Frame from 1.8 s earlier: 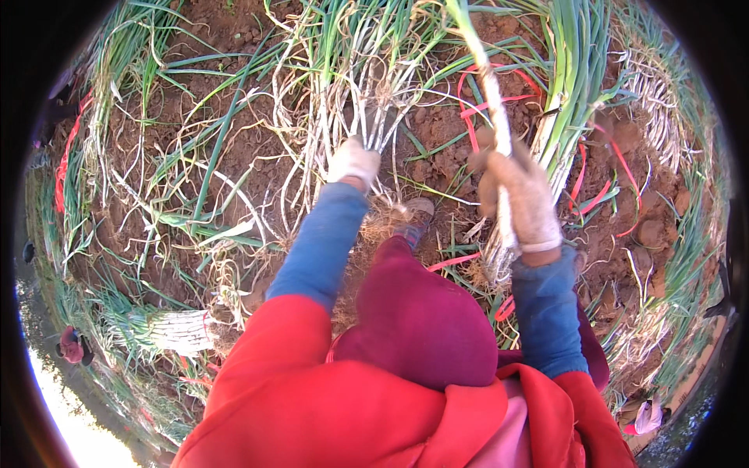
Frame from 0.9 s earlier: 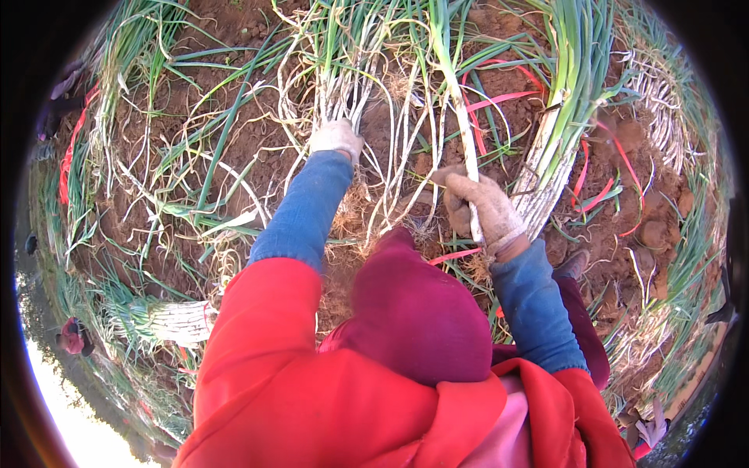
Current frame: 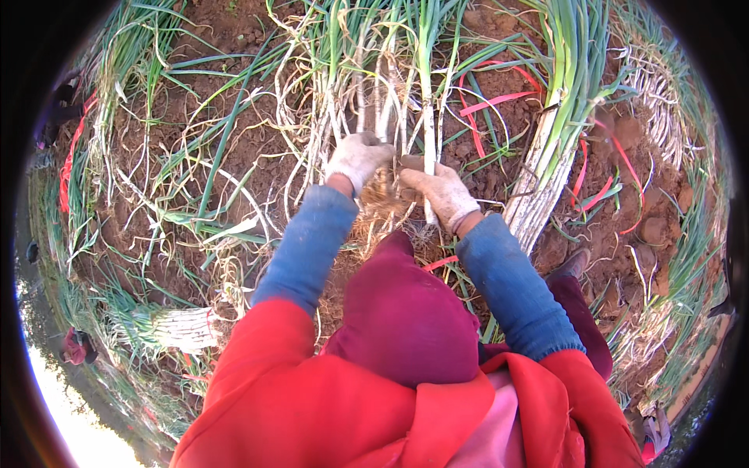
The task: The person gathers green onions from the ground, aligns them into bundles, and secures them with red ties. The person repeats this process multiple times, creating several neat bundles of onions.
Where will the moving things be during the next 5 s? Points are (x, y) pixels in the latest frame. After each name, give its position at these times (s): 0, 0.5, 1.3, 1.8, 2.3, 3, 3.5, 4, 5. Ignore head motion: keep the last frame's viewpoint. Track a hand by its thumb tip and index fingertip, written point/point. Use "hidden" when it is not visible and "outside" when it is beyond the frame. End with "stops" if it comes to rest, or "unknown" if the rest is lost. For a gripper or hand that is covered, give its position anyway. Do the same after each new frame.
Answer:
bunch of thick green onions: (427, 99) (429, 95) (438, 58) (489, 43) (464, 88) (446, 86) (424, 104) (408, 98) (429, 92)
loose bunch of thin green onions: (339, 88) (318, 105) (318, 105) (326, 100) (328, 118) (341, 93) (321, 96) (317, 109) (328, 95)
left hand: (395, 151)/(382, 146) (406, 142)/(414, 156) (483, 96)/(490, 104) (384, 123)/(382, 144) (400, 195)/(388, 184) (361, 119)/(344, 115) (380, 110)/(385, 119) (408, 210)/(385, 159) (335, 149)/(321, 151)
right hand: (401, 174)/(398, 169) (418, 156)/(408, 171) (486, 102)/(459, 115) (594, 102)/(578, 85) (456, 189)/(446, 198) (434, 179)/(421, 180) (400, 188)/(400, 186) (397, 176)/(399, 179) (434, 172)/(423, 177)

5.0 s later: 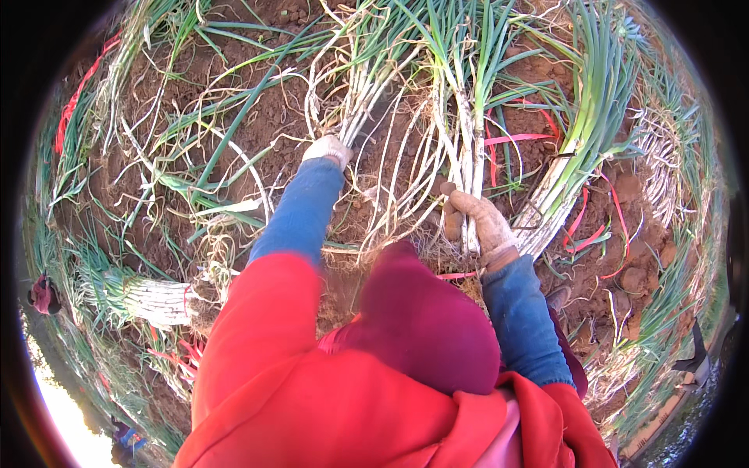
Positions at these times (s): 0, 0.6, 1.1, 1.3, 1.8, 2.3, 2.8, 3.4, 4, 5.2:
bunch of thick green onions: (468, 117) (448, 117) (455, 112) (480, 103) (457, 115) (452, 111) (455, 110) (457, 115) (460, 116) (470, 107)
loose bunch of thin green onions: (363, 94) (356, 102) (356, 102) (349, 111) (355, 97) (358, 108) (358, 108) (358, 108) (373, 124) (375, 125)
single green onion: (238, 152) (238, 152) (238, 152) (238, 152) (238, 152) (238, 152) (238, 152) (238, 152) (238, 152) (229, 139)
left hand: (354, 148)/(338, 147) (410, 203)/(406, 202) (413, 152)/(409, 159) (313, 143)/(311, 153) (342, 175)/(334, 172) (409, 149)/(406, 151) (315, 135)/(301, 133) (310, 102)/(304, 108) (369, 90)/(368, 107) (269, 168)/(263, 172)
right hand: (457, 193)/(443, 195) (416, 176)/(410, 182) (429, 195)/(423, 194) (492, 176)/(475, 171) (453, 210)/(442, 208) (438, 202)/(429, 195) (444, 213)/(433, 202) (446, 220)/(438, 209) (452, 217)/(447, 209) (497, 201)/(482, 186)

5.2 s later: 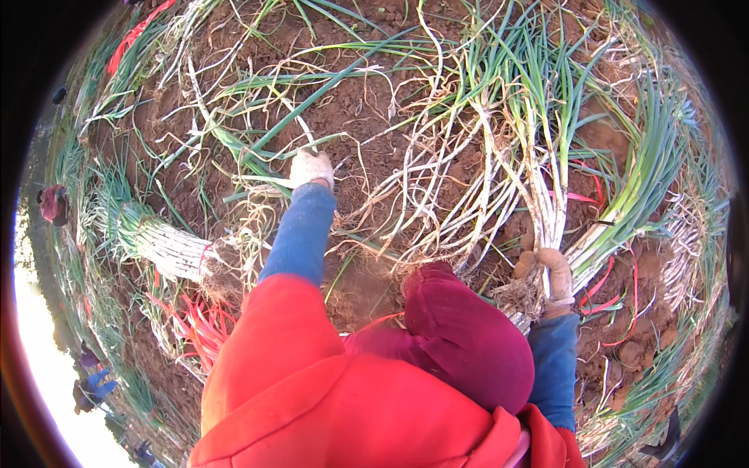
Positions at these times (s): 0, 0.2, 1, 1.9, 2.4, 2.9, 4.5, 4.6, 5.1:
bunch of thick green onions: (538, 158) (523, 156) (525, 157) (560, 177) (555, 167) (608, 181) hidden (718, 203) (548, 183)
loose bunch of thin green onions: (451, 152) (451, 152) (451, 152) (451, 152) (458, 138) (498, 151) (377, 100) (391, 124) (374, 105)
single green onion: (295, 115) (299, 121) (431, 126) (511, 129) (524, 155) (596, 155) hidden hidden hidden
left hand: (329, 155)/(320, 157) (323, 171)/(317, 173) (491, 210)/(483, 195) (497, 192)/(501, 196) (494, 192)/(502, 202) (515, 174)/(506, 144) (393, 110)/(380, 93) (461, 140)/(445, 106) (517, 248)/(516, 253)
right hand: (540, 250)/(528, 233) (521, 248)/(507, 235) (502, 243)/(494, 229) (526, 254)/(524, 236) (495, 252)/(491, 240) (585, 249)/(572, 234) unknown

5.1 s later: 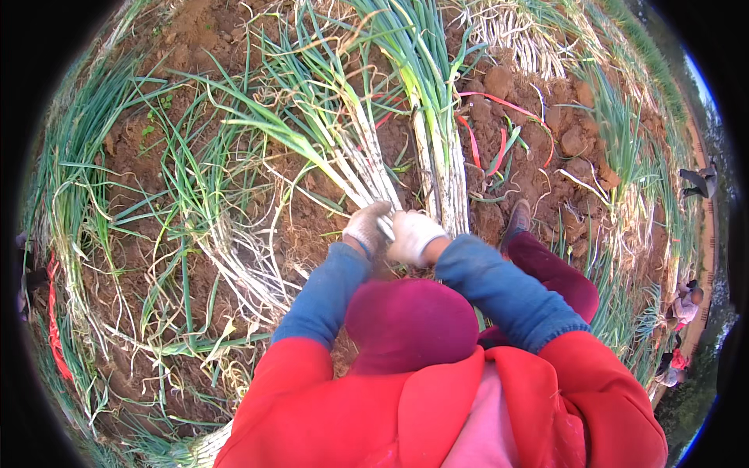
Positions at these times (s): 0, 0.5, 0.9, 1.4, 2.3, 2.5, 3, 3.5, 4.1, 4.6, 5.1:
bunch of thick green onions: (345, 146) (346, 158) (347, 164) (354, 170) (368, 160) (368, 168) (370, 181) (371, 180) (365, 163) (365, 178) (369, 179)
left hand: (384, 205)/(390, 207) (377, 210)/(388, 206) (374, 210)/(385, 204) (377, 212)/(387, 209) (367, 179)/(395, 176) (356, 166)/(373, 163) (377, 169)/(360, 152) (332, 199)/(325, 192) (417, 194)/(412, 188) (199, 212)/(191, 212) (359, 204)/(395, 207)
right hand: (398, 243)/(401, 227) (401, 234)/(401, 232) (424, 201)/(426, 198) (397, 235)/(395, 239) (424, 286)/(413, 284) (428, 300)/(424, 299) (426, 301)/(418, 302) (424, 299)/(421, 295) (423, 297)/(424, 291) (423, 292)/(422, 283) (429, 304)/(420, 303)

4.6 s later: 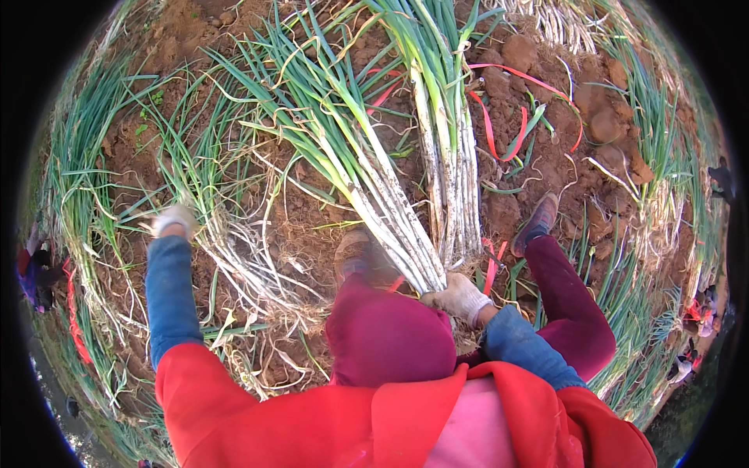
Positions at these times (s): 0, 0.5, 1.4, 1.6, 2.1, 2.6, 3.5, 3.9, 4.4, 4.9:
bunch of thick green onions: (357, 170) (360, 170) (429, 105) (419, 109) (423, 123) (427, 124) (413, 107) (408, 102) (412, 115) (425, 102)
left hand: (190, 213)/(184, 212) (347, 201)/(393, 200) (452, 57)/(446, 63) (442, 59)/(419, 58) (460, 155)/(466, 138) (460, 162)/(459, 142) (446, 94)/(453, 83) (449, 92)/(449, 77) (452, 84)/(459, 71) (461, 99)/(458, 82)
right hand: (416, 299)/(419, 286) (423, 312)/(417, 306) (450, 230)/(463, 226) (446, 230)/(461, 227) (449, 242)/(467, 237) (447, 242)/(479, 225) (424, 242)/(471, 221) (424, 240)/(469, 221) (421, 244)/(472, 220) (431, 235)/(476, 214)

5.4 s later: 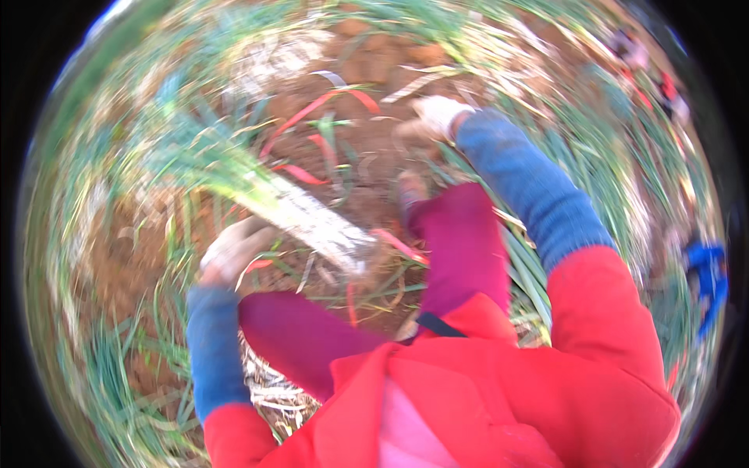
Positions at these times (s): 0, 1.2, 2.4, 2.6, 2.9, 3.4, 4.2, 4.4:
left hand: (272, 236)/(271, 227) (193, 144)/(190, 146) (254, 189)/(259, 203) (248, 122)/(252, 143) (265, 83)/(269, 96) (254, 83)/(250, 93) (285, 65)/(284, 74) (303, 61)/(291, 71)
right hand: (406, 135)/(417, 118) (430, 109)/(437, 106) (452, 49)/(457, 58) (454, 75)/(452, 80) (344, 53)/(352, 58) (310, 57)/(318, 53) (327, 43)/(329, 40) (322, 42)/(325, 39)

